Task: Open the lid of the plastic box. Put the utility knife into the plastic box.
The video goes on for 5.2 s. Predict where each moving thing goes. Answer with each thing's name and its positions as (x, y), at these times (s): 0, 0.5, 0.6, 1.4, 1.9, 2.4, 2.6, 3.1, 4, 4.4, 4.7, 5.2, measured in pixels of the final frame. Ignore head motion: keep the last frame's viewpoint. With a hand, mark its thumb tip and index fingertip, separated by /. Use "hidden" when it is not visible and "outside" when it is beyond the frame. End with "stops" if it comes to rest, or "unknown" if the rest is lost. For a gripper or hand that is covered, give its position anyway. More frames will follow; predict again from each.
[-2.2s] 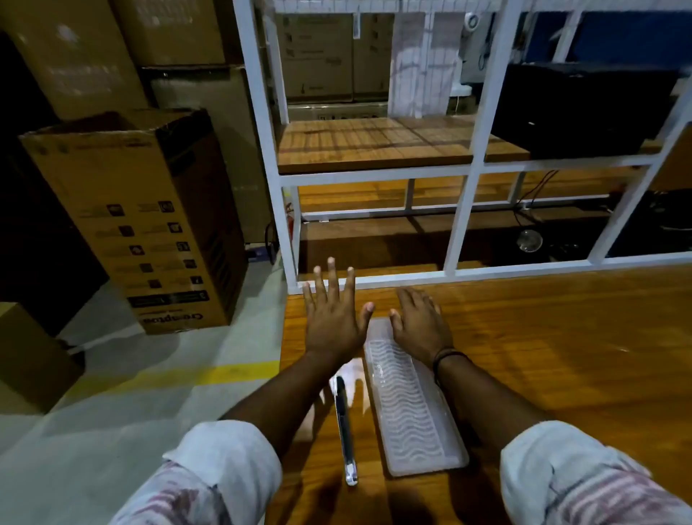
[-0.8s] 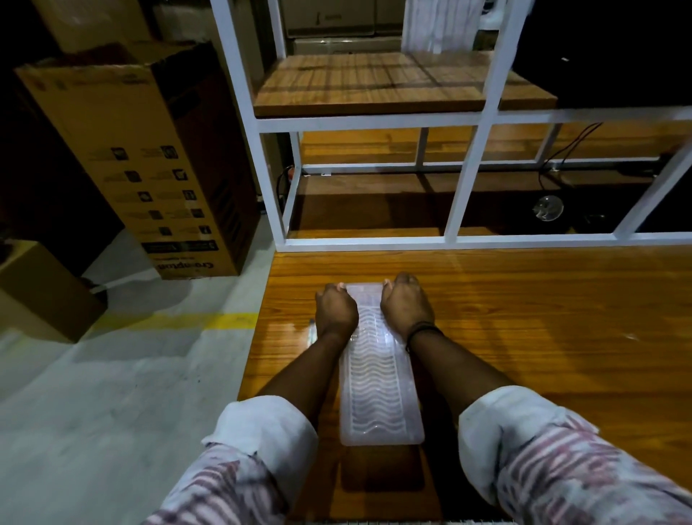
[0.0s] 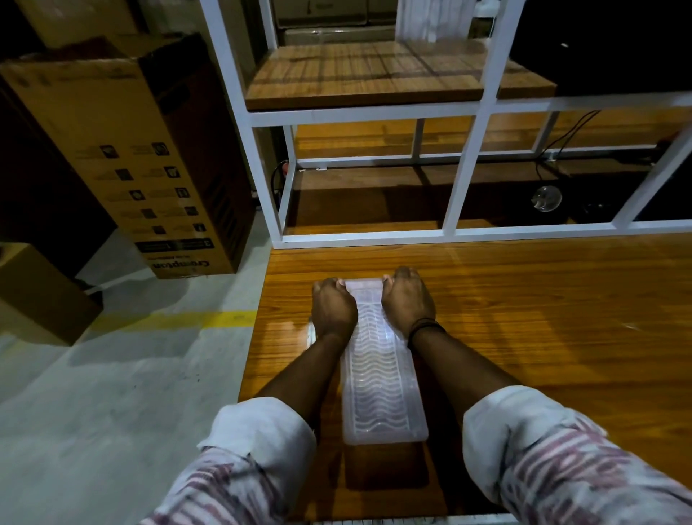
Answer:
clear plastic box lid: (379, 360) (379, 359) (380, 360) (377, 358) (376, 356) (376, 356) (377, 357) (377, 356) (410, 337) (440, 351) (438, 350) (439, 343)
left hand: (338, 278)/(340, 283) (337, 278)/(342, 282) (337, 277)/(343, 283) (356, 330)/(345, 330) (354, 384)/(341, 438) (343, 399)/(346, 372) (352, 385)/(334, 424) (348, 356)/(367, 355) (335, 350)/(358, 350) (332, 349)/(357, 348) (329, 364)/(339, 360) (319, 380)/(299, 391)
right hand: (386, 275)/(396, 276) (387, 273)/(394, 275) (387, 273)/(393, 277) (389, 322)/(407, 327) (400, 373)/(425, 422) (399, 373)/(426, 429) (399, 372)/(427, 409) (365, 375)/(415, 351) (402, 357)/(395, 357) (458, 370)/(450, 360) (464, 375)/(467, 360) (394, 353)/(395, 338)

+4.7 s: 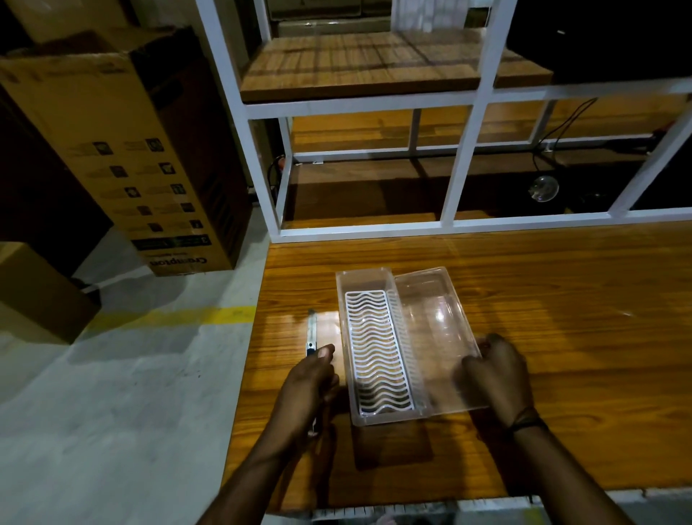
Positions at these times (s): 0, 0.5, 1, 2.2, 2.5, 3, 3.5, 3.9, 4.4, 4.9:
silver and black utility knife: (311, 346) (311, 346) (296, 367) (324, 345) (354, 354) (377, 370) (384, 363) (377, 366) (375, 357) (362, 351)
left hand: (330, 355)/(340, 351) (320, 372)/(300, 383) (317, 353)/(289, 353) (343, 312)/(347, 316) (359, 311)/(373, 321) (362, 329)/(382, 333) (379, 393)/(401, 389) (378, 384)/(401, 379) (372, 384)/(398, 374) (370, 374)/(390, 362)
right hand: (464, 364)/(466, 349) (394, 343)/(395, 328) (387, 347)/(387, 334) (355, 332)/(344, 341) (367, 319)/(349, 323) (373, 317)/(356, 332) (379, 303)/(363, 311) (379, 312)/(361, 317) (381, 324)/(363, 320) (375, 338)/(359, 329)

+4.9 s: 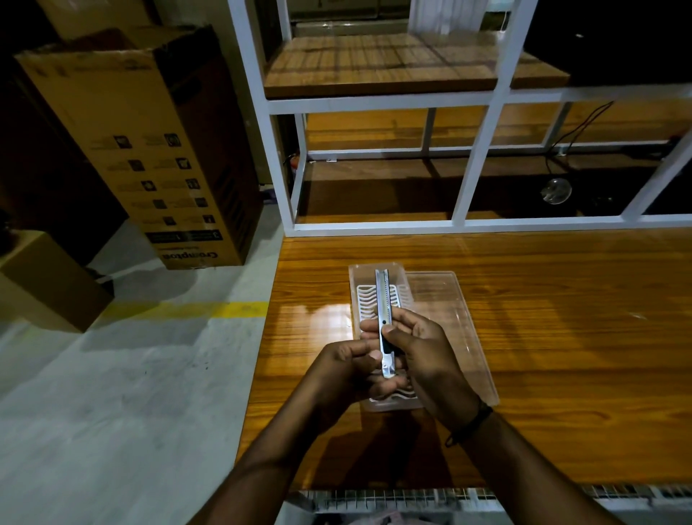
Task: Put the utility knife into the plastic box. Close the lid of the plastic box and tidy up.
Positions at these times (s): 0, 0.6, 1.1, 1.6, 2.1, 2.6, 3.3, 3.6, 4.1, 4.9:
left hand: (382, 360)/(403, 350) (393, 349)/(405, 352) (388, 324)/(402, 345) (386, 331)/(398, 344) (385, 333)/(397, 346) (367, 339)/(357, 322) (363, 344)/(357, 330) (362, 345)/(358, 330) (358, 344)/(354, 330) (361, 347)/(360, 330)
right hand: (388, 326)/(373, 317) (389, 330)/(376, 310) (394, 314)/(378, 307) (389, 319)/(374, 308) (388, 317)/(378, 309) (390, 320)/(389, 330) (387, 335)/(383, 309) (383, 333)/(382, 327) (414, 310)/(407, 302) (446, 336)/(461, 318)

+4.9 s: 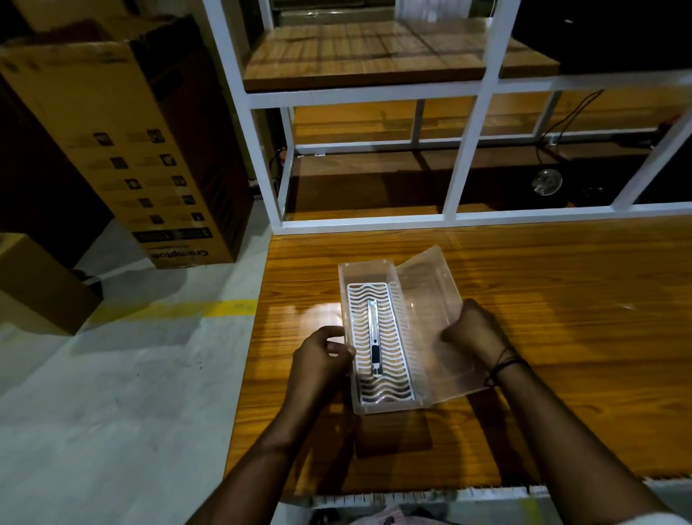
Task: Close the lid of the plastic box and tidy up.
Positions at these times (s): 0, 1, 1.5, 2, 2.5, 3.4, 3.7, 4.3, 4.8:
clear plastic box lid: (438, 325) (374, 329) (380, 332) stops
left hand: (351, 348)/(350, 331) (346, 348)/(354, 330) (351, 361)/(345, 339) (362, 367)/(354, 345) (366, 416)/(358, 381) (363, 402)/(359, 378) (348, 343)/(351, 342) (349, 332)/(354, 330) (345, 263)/(351, 276)
right hand: (438, 334)/(452, 315) (342, 334)/(361, 309) (404, 342)/(410, 330) (400, 337)/(405, 331) (427, 400)/(416, 378) (424, 396)/(424, 391) (410, 325)/(412, 335) (407, 318)/(405, 328) (394, 265)/(392, 278)

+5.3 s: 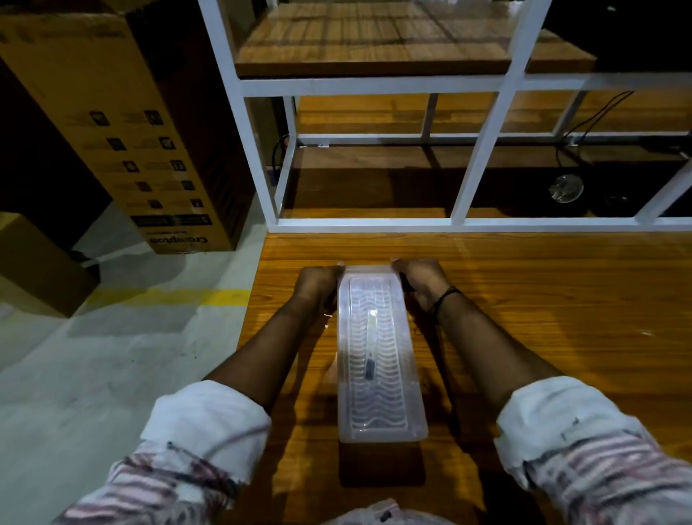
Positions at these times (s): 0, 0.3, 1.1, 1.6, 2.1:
left hand: (345, 263)/(346, 279) (345, 261)/(347, 279) (338, 342)/(339, 346) stops
right hand: (388, 259)/(390, 267) (388, 259)/(391, 274) (405, 346)/(402, 345) (405, 345)/(404, 342) (407, 342)/(407, 339)

